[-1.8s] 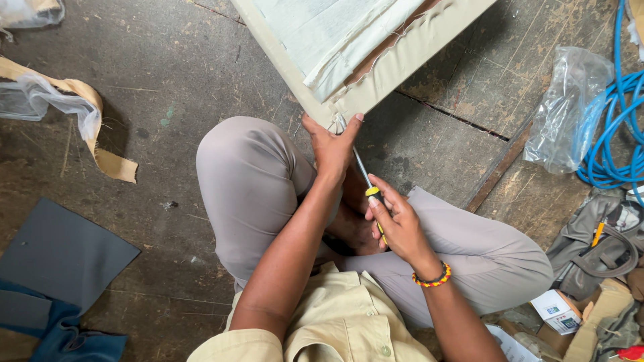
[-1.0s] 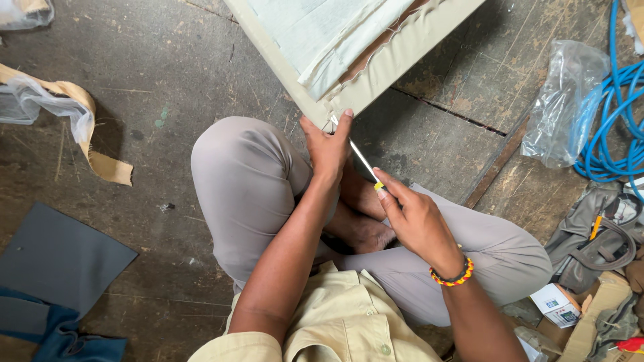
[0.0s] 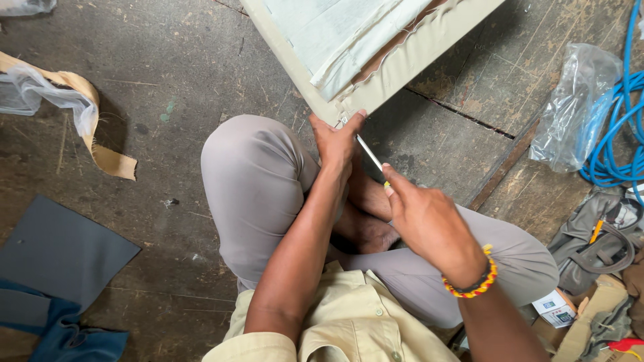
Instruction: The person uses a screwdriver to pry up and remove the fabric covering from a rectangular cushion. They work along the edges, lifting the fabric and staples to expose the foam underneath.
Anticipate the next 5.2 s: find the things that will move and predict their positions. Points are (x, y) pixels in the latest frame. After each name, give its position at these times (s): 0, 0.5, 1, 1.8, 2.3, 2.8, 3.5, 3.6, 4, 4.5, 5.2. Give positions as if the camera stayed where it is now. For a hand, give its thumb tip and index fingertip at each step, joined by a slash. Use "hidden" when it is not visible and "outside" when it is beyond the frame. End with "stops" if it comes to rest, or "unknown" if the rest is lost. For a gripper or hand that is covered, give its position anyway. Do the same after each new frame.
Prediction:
screwdriver with black and yellow handle: (382, 173) (372, 179) (368, 177) (365, 181) (379, 180) (374, 185) (347, 186) (345, 180) (356, 178) (472, 188) (445, 258)
beige rectangular cushion with white lining: (360, 28) (359, 16) (355, 18) (351, 1) (354, 13) (351, 16) outside outside outside outside outside
left hand: (360, 111)/(330, 105) (358, 109)/(328, 105) (354, 108)/(325, 102) (353, 101)/(324, 99) (355, 106)/(324, 102) (357, 107)/(325, 104) (344, 174)/(344, 161) (342, 171)/(354, 171) (320, 143)/(326, 137) (253, 42)/(274, 40) (236, 27)/(261, 26)
right hand: (393, 193)/(389, 170) (375, 196)/(374, 172) (375, 195)/(374, 171) (362, 201)/(368, 174) (385, 201)/(380, 173) (377, 206)/(378, 179) (353, 219)/(371, 198) (350, 214)/(366, 191) (352, 213)/(364, 191) (444, 208)/(447, 197) (429, 254)/(437, 263)

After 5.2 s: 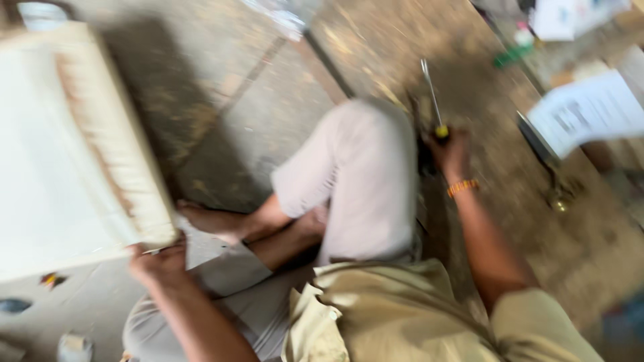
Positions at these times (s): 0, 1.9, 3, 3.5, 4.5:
screwdriver with black and yellow handle: (439, 119) hidden (270, 213) (250, 218) (241, 223)
beige rectangular cushion with white lining: (60, 156) (37, 169) (121, 182) (133, 190) (137, 190)
left hand: (132, 244)/(141, 221) (202, 229)/(196, 234) (206, 213)/(214, 208) (224, 212)/(211, 212) (210, 215)/(208, 211)

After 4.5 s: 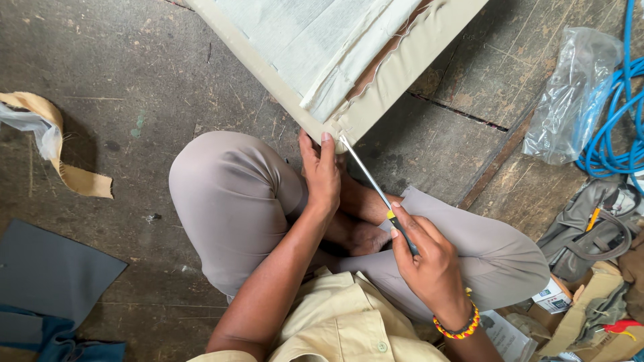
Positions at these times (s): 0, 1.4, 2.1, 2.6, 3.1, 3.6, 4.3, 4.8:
screwdriver with black and yellow handle: (385, 203) (403, 193) (387, 201) (392, 202) (396, 194) (367, 200) (347, 197) (380, 202)
beige rectangular cushion with white lining: (332, 38) (333, 43) (333, 45) (325, 54) (325, 64) (324, 79) (322, 71) (323, 44)
left hand: (326, 134)/(315, 119) (322, 132)/(319, 124) (335, 133)/(323, 122) (333, 134)/(320, 122) (327, 131)/(322, 126) (308, 114)/(309, 113) (306, 106)/(307, 108) (310, 106)/(308, 113)
right hand: (395, 232)/(395, 202) (432, 205)/(413, 190) (402, 225)/(399, 200) (405, 225)/(404, 200) (409, 220)/(405, 191) (374, 231)/(374, 204) (356, 218)/(357, 194) (381, 229)/(385, 205)

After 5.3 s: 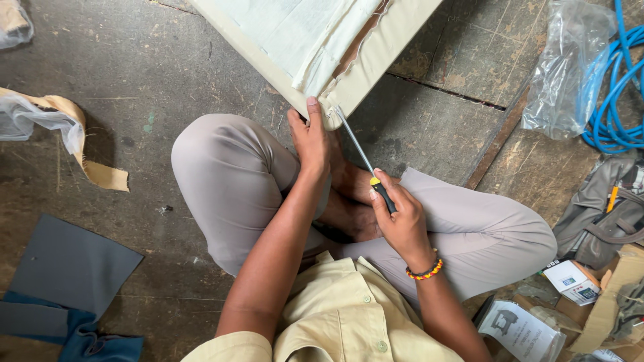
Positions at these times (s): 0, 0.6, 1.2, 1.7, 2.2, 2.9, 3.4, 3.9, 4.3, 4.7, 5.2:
screwdriver with black and yellow handle: (370, 171) (369, 168) (356, 171) (362, 170) (365, 164) (371, 162) (377, 152) (371, 161) (379, 162) (368, 186) (376, 171)
beige rectangular cushion with white lining: (314, 28) (312, 27) (304, 24) (304, 24) (305, 23) (305, 21) (300, 13) outside outside (303, 10) (303, 10)
left hand: (311, 100)/(310, 106) (310, 101)/(311, 108) (307, 102)/(308, 108) (307, 102)/(306, 108) (309, 101)/(308, 109) (310, 100)/(307, 106) (310, 100)/(307, 104) (307, 100)/(307, 106) (305, 102)/(298, 100) (322, 121)/(326, 123) (298, 104)/(305, 101)
right hand: (375, 193)/(377, 170) (374, 189)/(375, 168) (367, 183)/(359, 170) (364, 192)/(369, 172) (368, 186)/(373, 164) (373, 185)/(370, 173) (388, 169)/(388, 148) (376, 187)/(376, 167) (383, 182)/(389, 159) (376, 206)/(380, 182) (384, 191)/(388, 166)

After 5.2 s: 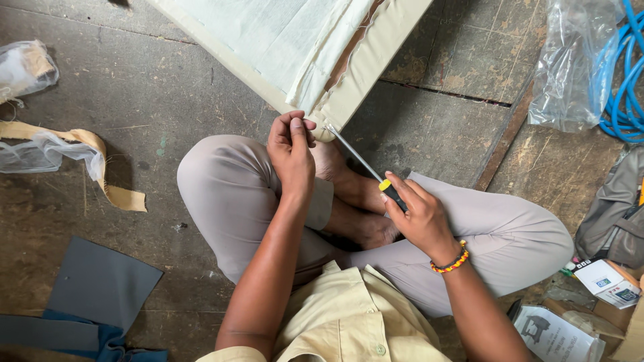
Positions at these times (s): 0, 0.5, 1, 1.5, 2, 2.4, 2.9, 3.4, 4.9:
screwdriver with black and yellow handle: (377, 178) (369, 173) (367, 174) (367, 172) (354, 179) (345, 182) (353, 179) (378, 168) (358, 167)
left hand: (296, 118)/(302, 114) (298, 118)/(303, 113) (322, 125)/(319, 122) (321, 125)/(318, 125) (311, 120)/(308, 123) (310, 119)/(307, 122) (322, 126)/(317, 125) (323, 126)/(317, 128) (310, 122)/(317, 124)
right hand: (387, 197)/(388, 172) (382, 186)/(379, 176) (373, 190)/(379, 177) (376, 185)/(379, 175) (368, 184)/(355, 198) (356, 190)/(344, 202) (356, 194)/(355, 193) (381, 185)/(393, 170) (370, 179)/(354, 187)

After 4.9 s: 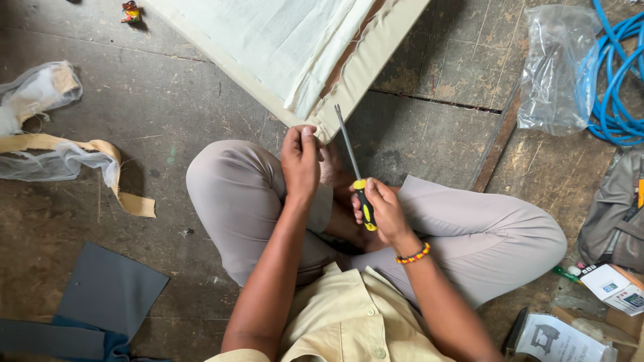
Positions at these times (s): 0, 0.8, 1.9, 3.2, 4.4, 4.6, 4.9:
screwdriver with black and yellow handle: (356, 172) (375, 188) (375, 168) (371, 171) (374, 174) (374, 174) (381, 175)
beige rectangular cushion with white lining: (287, 32) (287, 32) (298, 49) (291, 38) stops
left hand: (310, 130)/(316, 132) (292, 128)/(294, 120) (340, 127)/(321, 122) (341, 120)/(327, 113) stops
right hand: (367, 183)/(353, 192) (377, 207)/(385, 190) (388, 187)/(386, 165) (383, 195)/(379, 167) (386, 196)/(379, 170) (388, 194)/(381, 170) (397, 194)/(390, 173)

